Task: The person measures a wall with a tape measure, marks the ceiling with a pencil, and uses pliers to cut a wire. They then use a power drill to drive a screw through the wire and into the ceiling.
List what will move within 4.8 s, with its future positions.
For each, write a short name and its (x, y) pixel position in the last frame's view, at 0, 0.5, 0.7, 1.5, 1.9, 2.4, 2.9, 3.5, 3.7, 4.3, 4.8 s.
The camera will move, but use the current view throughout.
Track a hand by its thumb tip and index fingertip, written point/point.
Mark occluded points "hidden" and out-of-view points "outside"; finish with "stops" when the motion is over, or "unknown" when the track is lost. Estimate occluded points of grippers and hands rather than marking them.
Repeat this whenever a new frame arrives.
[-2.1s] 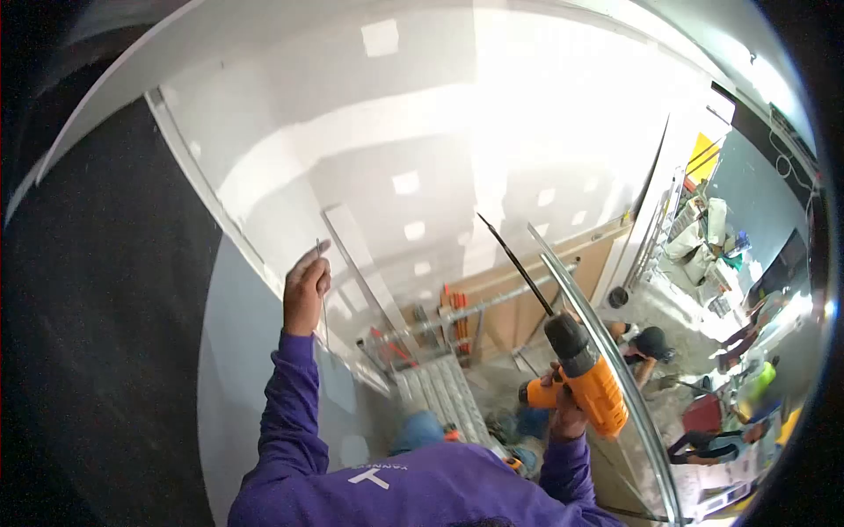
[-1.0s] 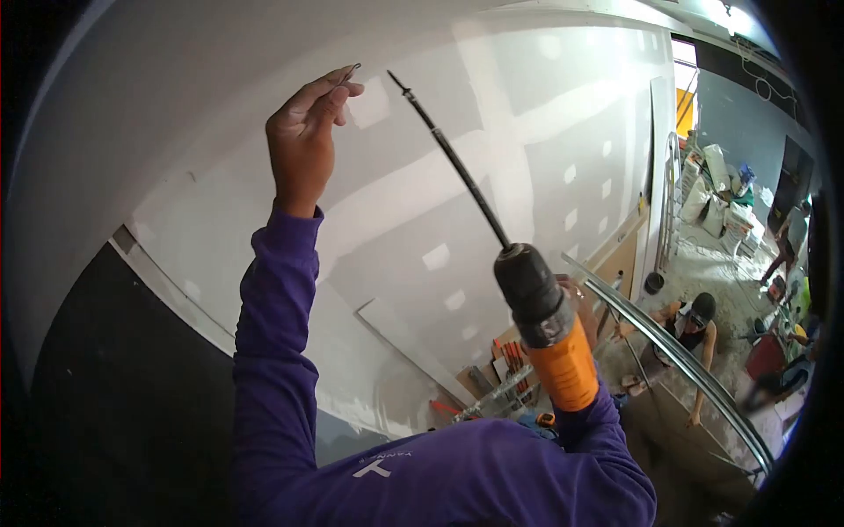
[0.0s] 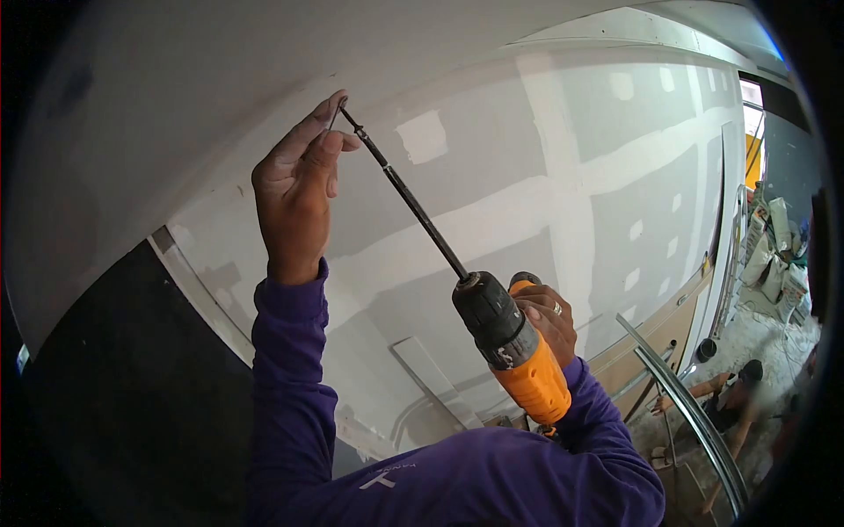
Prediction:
orange and black power drill: (510, 350) (515, 349) (516, 349) (477, 316) (474, 311) (460, 303) (458, 308) (452, 315) (448, 316) (442, 315) (439, 312)
thin looped metal wire: (331, 123) (337, 121) (342, 123) (317, 97) (317, 97) (316, 95) (315, 94) (318, 95) stops
small black screw: (350, 117) (360, 112) (365, 112) (341, 87) (340, 87) (338, 85) (335, 86) (338, 85) (339, 85) (337, 81) (335, 78)
left hand: (330, 135)/(333, 102) (336, 138)/(337, 105) (339, 139)/(341, 112) (318, 108)/(320, 96) (315, 106)/(318, 95) (314, 105)/(314, 97) (314, 105)/(313, 96) (318, 105)/(317, 95) stops
right hand: (500, 333)/(520, 301) (502, 335)/(527, 300) (502, 334)/(527, 300) (465, 303)/(490, 270) (462, 297)/(483, 264) (442, 293)/(464, 259) (440, 294)/(456, 258) (436, 298)/(452, 268) (433, 299)/(450, 270) stops

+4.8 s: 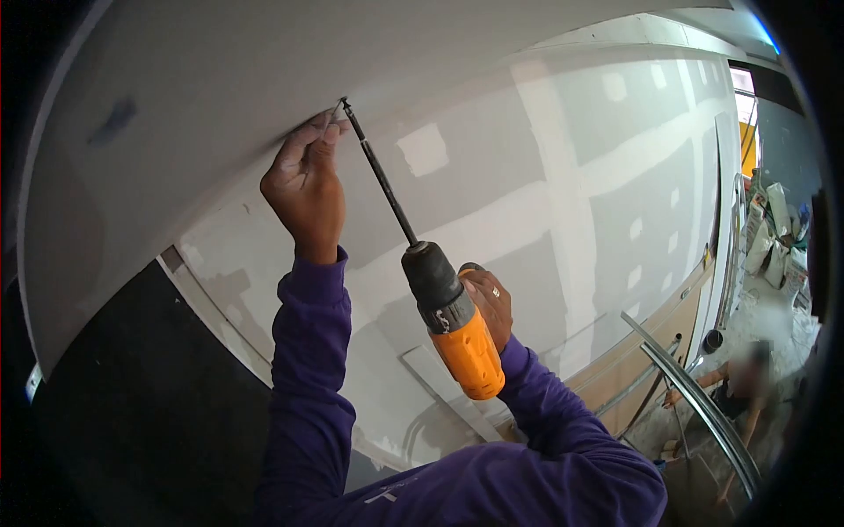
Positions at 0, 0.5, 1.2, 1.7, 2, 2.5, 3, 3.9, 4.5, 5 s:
orange and black power drill: (451, 319) (435, 330) (515, 335) (499, 314) (497, 323) (498, 316) (499, 319) (496, 339) (501, 345) (504, 339)
thin looped metal wire: (331, 119) (316, 128) (311, 110) (326, 126) (328, 134) (332, 133) (321, 137) (264, 191) (250, 170) (275, 174)
left hand: (330, 127)/(330, 121) (313, 151)/(313, 144) (363, 120)/(352, 124) (353, 128)/(341, 135) (354, 129)/(340, 135) (356, 127)/(341, 133) (347, 129)/(332, 138) (340, 167)/(346, 167) (336, 150)/(332, 148) (340, 163)/(340, 163)
right hand: (441, 304)/(459, 276) (441, 322)/(453, 294) (502, 330)/(514, 305) (482, 313)/(482, 293) (481, 318)/(481, 305) (483, 313)/(483, 296) (484, 314)/(484, 299) (465, 327)/(464, 328) (473, 330)/(467, 334) (478, 336)/(473, 320)

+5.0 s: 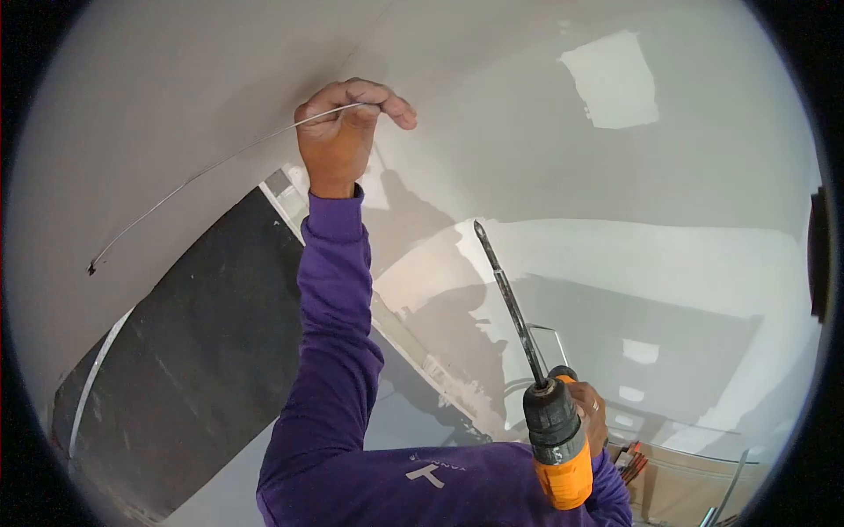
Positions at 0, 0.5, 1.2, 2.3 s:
thin looped metal wire: (211, 169) (200, 156) (187, 153) (178, 161)
left hand: (370, 102)/(380, 98) (351, 76)/(345, 73) (328, 63)/(319, 68) (309, 72)/(295, 78)

